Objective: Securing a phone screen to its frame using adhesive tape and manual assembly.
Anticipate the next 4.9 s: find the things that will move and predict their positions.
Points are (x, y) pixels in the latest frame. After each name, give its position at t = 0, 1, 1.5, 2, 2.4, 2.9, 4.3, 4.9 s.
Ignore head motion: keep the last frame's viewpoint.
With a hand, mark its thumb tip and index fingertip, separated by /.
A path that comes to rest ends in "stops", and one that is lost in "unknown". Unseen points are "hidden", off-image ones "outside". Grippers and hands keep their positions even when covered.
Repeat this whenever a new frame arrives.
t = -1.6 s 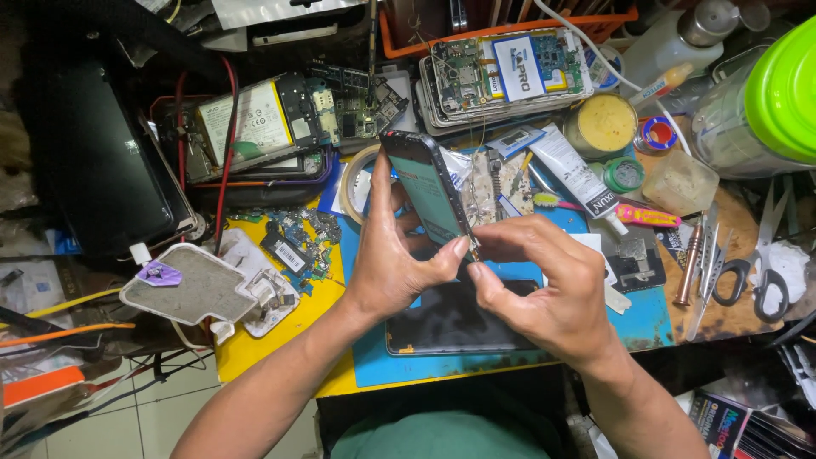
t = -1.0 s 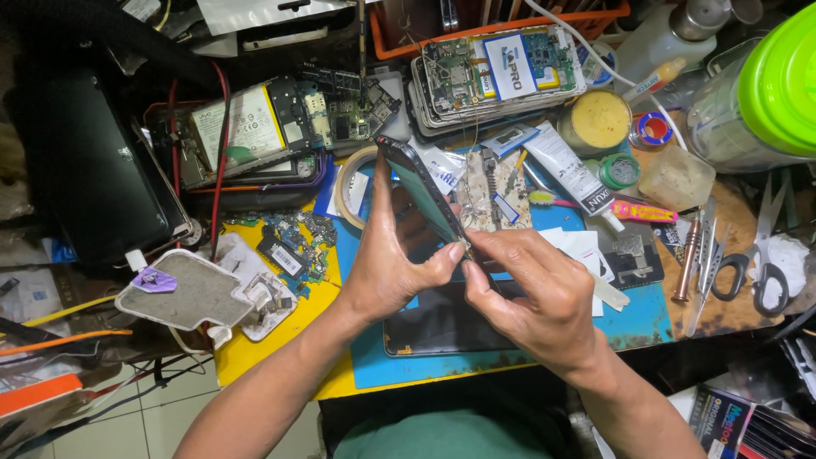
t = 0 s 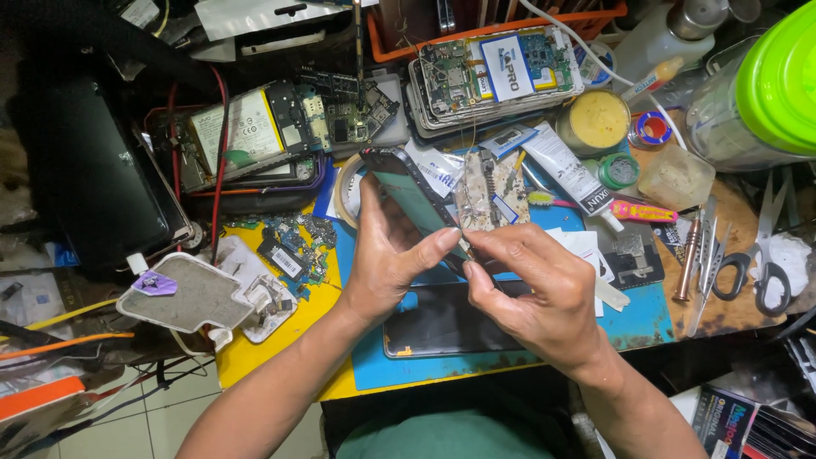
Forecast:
thin flat metal pry tool: (546, 265) (572, 285) (505, 295) (500, 298) (501, 298) (501, 299) (573, 263) (595, 296)
left hand: (453, 236)/(410, 167) (451, 234)/(389, 167) (452, 230)/(387, 182) (452, 231)/(385, 183) (451, 231)/(387, 185) (453, 230)/(387, 182) (451, 233)/(393, 175) (460, 249)/(383, 170)
right hand: (471, 258)/(469, 232) (539, 271)/(544, 257) (480, 267)/(481, 256) (480, 268)/(478, 256) (481, 267)/(478, 258) (480, 269)/(480, 263) (559, 257)/(565, 235) (481, 250)/(500, 264)

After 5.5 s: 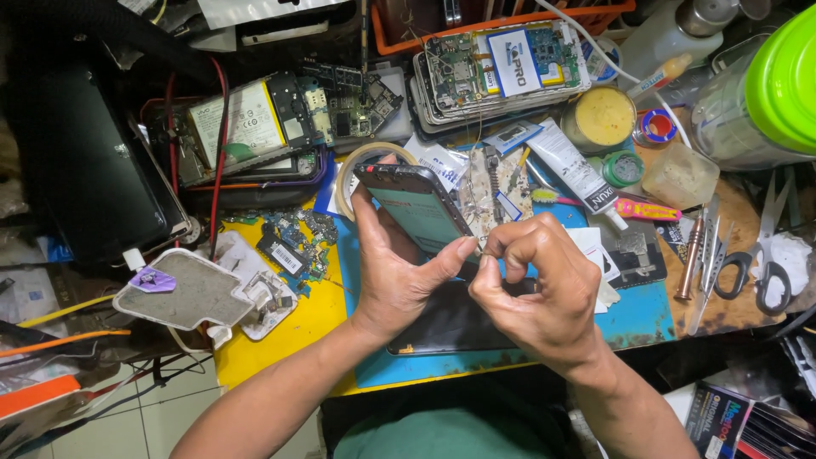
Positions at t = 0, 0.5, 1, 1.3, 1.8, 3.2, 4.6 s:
black smartphone: (416, 214) (413, 215) (415, 214) (409, 215) (469, 237) (428, 187) (433, 189)
left hand: (467, 241)/(392, 164) (458, 239)/(397, 166) (465, 247)/(396, 166) (454, 238)/(391, 169) (319, 179)/(455, 222) (472, 235)/(379, 139) (473, 236)/(388, 140)
right hand: (493, 254)/(520, 279) (509, 253)/(504, 240) (488, 253)/(510, 268) (491, 256)/(521, 268) (544, 217)/(538, 205) (476, 207)/(475, 201) (480, 197)/(476, 204)

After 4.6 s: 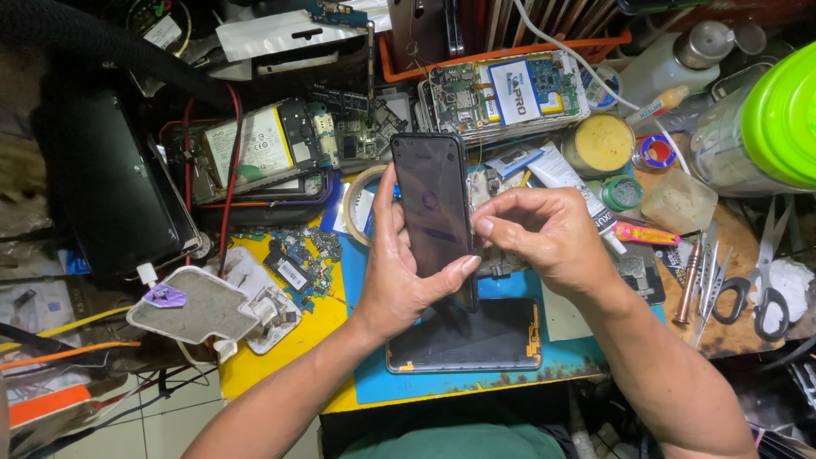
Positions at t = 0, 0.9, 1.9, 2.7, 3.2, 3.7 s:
right hand: (480, 222)/(476, 228) (474, 229)/(479, 231) (473, 235)/(477, 235) (475, 230)/(476, 235) (466, 223)/(467, 228) (465, 233)/(471, 233)

